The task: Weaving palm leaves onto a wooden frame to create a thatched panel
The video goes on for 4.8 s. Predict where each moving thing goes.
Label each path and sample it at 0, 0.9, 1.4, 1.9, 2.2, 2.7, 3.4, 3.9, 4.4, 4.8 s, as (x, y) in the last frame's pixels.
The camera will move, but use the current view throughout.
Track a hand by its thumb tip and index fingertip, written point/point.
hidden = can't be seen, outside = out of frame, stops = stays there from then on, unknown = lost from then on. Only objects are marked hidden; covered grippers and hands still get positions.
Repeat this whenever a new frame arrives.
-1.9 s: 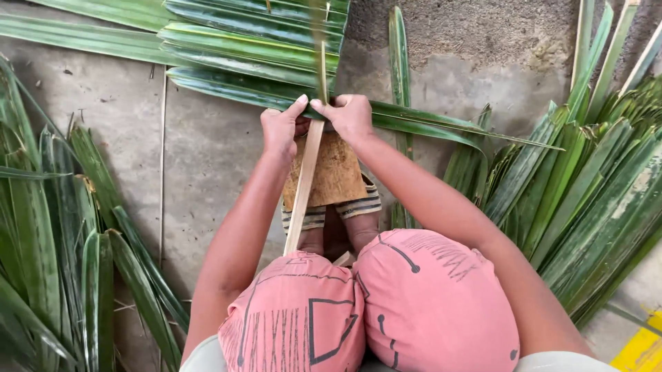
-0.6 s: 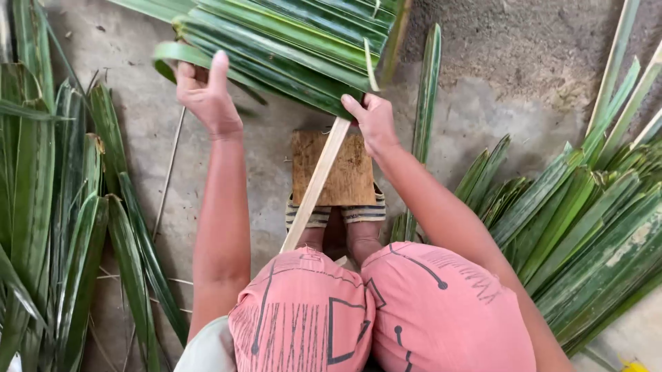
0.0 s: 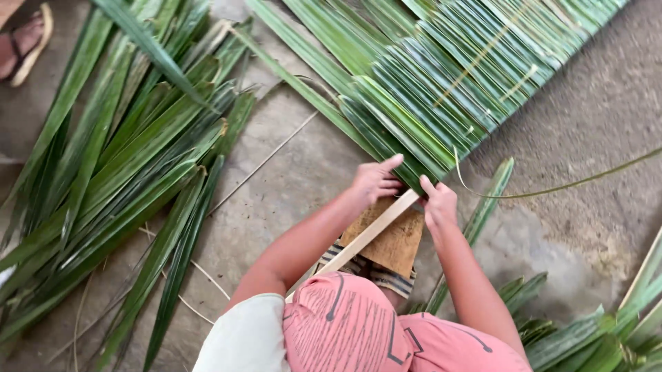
thatched palm leaf panel: (465, 67) (463, 59) (419, 115) (419, 117) (415, 118) (411, 116) (412, 119) (412, 118) (460, 61) (457, 53)
left hand: (401, 156)/(386, 166) (413, 163)/(400, 169) (410, 165)/(395, 171) (407, 168)/(395, 168) (405, 166)/(394, 166) (407, 166)/(397, 168) (420, 160)/(411, 160) (421, 159)/(410, 160) (422, 153)/(406, 158) (423, 154)/(408, 159)
right hand: (423, 175)/(424, 180) (423, 172)/(425, 176) (412, 191)/(421, 186) (417, 197)/(426, 188) (422, 197)/(427, 189) (431, 194)/(435, 187) (438, 190)/(437, 184) (452, 171)/(443, 171) (432, 151)/(436, 154) (433, 152)/(439, 149)

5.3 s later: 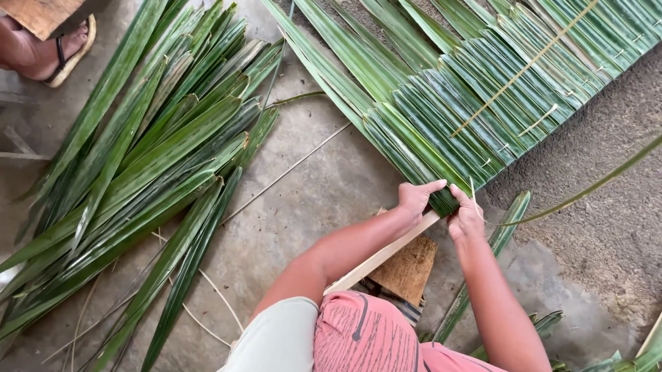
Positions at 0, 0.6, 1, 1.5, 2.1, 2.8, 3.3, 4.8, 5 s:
thatched palm leaf panel: (496, 88) (491, 88) (493, 89) (451, 134) (446, 137) (450, 136) (446, 136) stops
thin flexible stitching strip: (579, 194) (579, 194) (579, 194) (579, 194) (579, 194) (579, 194) (613, 242) outside (257, 211)
left hand: (450, 184)/(429, 187) (450, 181)/(428, 186) (447, 182)/(429, 184) (450, 179)/(445, 182) (456, 182)/(438, 182) (457, 183)/(451, 184) (456, 183)/(448, 183) (456, 183)/(441, 184) (455, 182)/(442, 181)
right hand: (452, 187)/(458, 189) (454, 187)/(463, 188) (453, 184)/(458, 185) (455, 187)/(460, 190) (466, 188)/(466, 197) (485, 153)/(490, 139) (470, 136)/(474, 133) (471, 182)/(472, 184) (464, 182)/(467, 185)

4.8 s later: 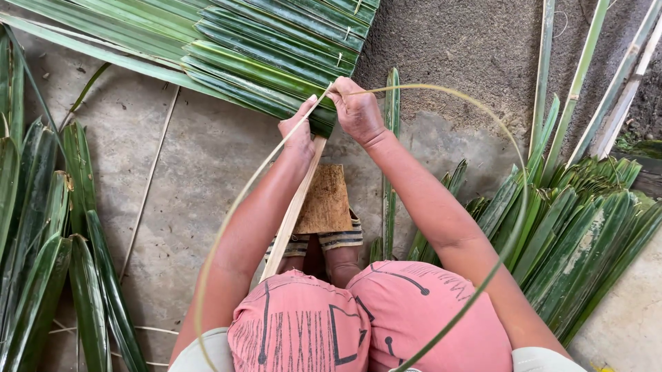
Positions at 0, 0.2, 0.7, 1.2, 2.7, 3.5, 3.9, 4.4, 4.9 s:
thatched palm leaf panel: (279, 46) (277, 48) outside (274, 42) (278, 52) (276, 57) (285, 60) stops
long green palm leaf: (251, 98) (248, 98) (254, 100) (239, 104) (249, 95) (250, 99) stops
thin flexible stitching strip: (517, 217) (92, 291) (190, 153) (114, 251) (70, 201) (35, 290) (71, 311) (171, 327) (141, 306)
left hand: (319, 96)/(309, 104) (319, 95)/(309, 100) (317, 88)/(308, 96) (314, 95)/(305, 107) (314, 100)/(293, 112) (315, 107)/(301, 109) (318, 108)/(304, 108) (311, 113)/(302, 115) (318, 113)/(306, 112)
right hand: (325, 93)/(327, 94) (318, 97)/(324, 98) (316, 94)/(319, 91) (328, 117)/(332, 117) (335, 111)/(331, 119) (325, 104)/(334, 112) (329, 102)/(343, 110) (328, 113)/(337, 118) (331, 111)/(336, 113)

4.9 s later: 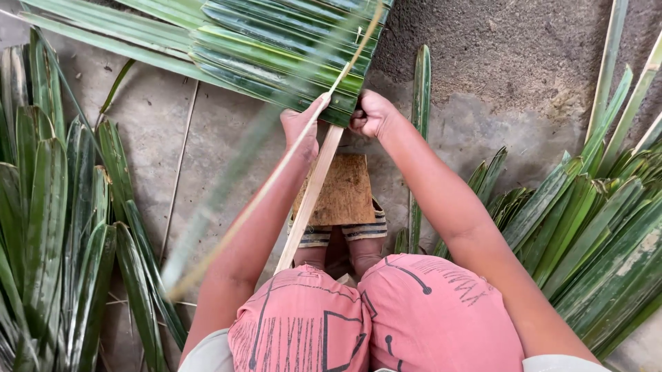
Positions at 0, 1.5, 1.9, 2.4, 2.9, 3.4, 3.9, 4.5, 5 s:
thatched palm leaf panel: (290, 46) (294, 5) (296, 9) (296, 5) (298, 12) (295, 11) (294, 23) (304, 30) (295, 24)
pale wooden slat: (309, 197) (317, 184) (315, 195) (312, 191) (318, 190) (317, 189) (316, 197) (319, 205) (315, 207)
thin flexible stitching strip: (174, 289) (343, 119) (315, 99) (284, 152) (308, 133) (303, 157) (339, 99) (324, 93) (302, 134)
left hand: (331, 99)/(319, 98) (317, 86)/(318, 95) (306, 79)/(307, 86) (308, 72)/(308, 89) (311, 70)/(312, 84) (309, 71)/(308, 84) (314, 76)/(315, 82) (332, 89)/(323, 96) (330, 87)/(319, 95)
right hand: (347, 96)/(352, 98) outside (301, 23)/(293, 16) (302, 45)/(304, 45) (291, 60)/(289, 55) (290, 62)/(293, 61) (341, 30)/(334, 11) (328, 142)/(324, 141) (321, 170)/(314, 142)

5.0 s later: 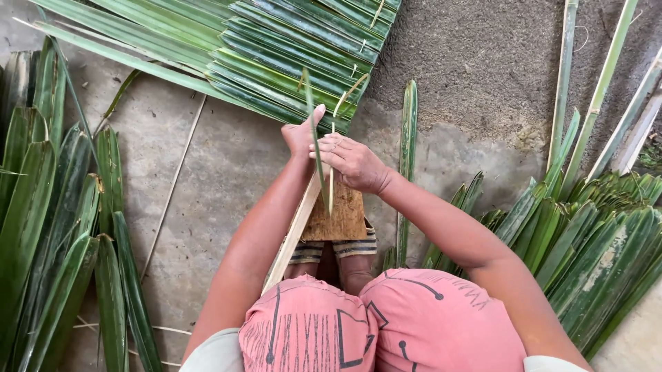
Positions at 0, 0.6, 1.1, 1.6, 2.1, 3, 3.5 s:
thatched palm leaf panel: (295, 52) (306, 28) outside (300, 53) (308, 56) outside outside
pale wooden slat: (298, 222) (301, 223) (293, 216) (301, 225) (303, 227) (296, 216) (297, 198)
long green palm leaf: (259, 103) (262, 102) (262, 98) (265, 107) (270, 104) (274, 102) (255, 110)
thin flexible stitching strip: (316, 139) (309, 91) (310, 151) (322, 42) (352, 81) (378, 180) (378, 180)
left hand: (321, 111)/(310, 117) (327, 107)/(311, 121) (324, 102)/(328, 122) (341, 130)/(342, 152) (333, 116)/(335, 137) (254, 278)/(252, 278) (243, 327)/(244, 320)
right hand: (319, 179)/(312, 154) (310, 236)/(297, 202) (293, 165)/(311, 188) (308, 146)/(319, 156) (304, 146)/(303, 174) (354, 127)/(351, 112) (330, 129)/(326, 106)

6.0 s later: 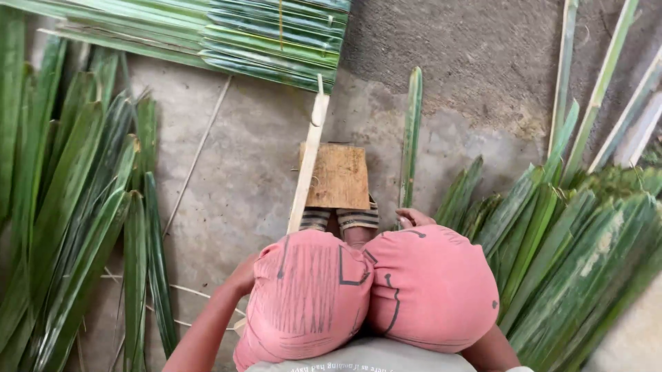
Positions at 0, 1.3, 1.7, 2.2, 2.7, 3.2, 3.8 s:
light green palm leaf: hidden (435, 196) (418, 122) stops
dark green palm leaf: hidden (475, 222) (482, 230) (419, 178) (388, 144) (401, 137) (393, 189)
narrow green palm leaf: hidden hidden hidden hidden (376, 133) (353, 141) (356, 163)
left hand: (230, 355)/(224, 349) (295, 205)/(293, 201) (311, 196)/(311, 191) (375, 187)/(373, 172) (373, 151)/(383, 118) (342, 127)/(332, 120) (344, 195)/(343, 191)
right hand: (396, 214)/(392, 205) (424, 216)/(429, 210) (470, 246)/(498, 251) (429, 206)/(436, 200) (395, 172)/(393, 166) (409, 157)/(410, 151) (409, 205)/(419, 194)

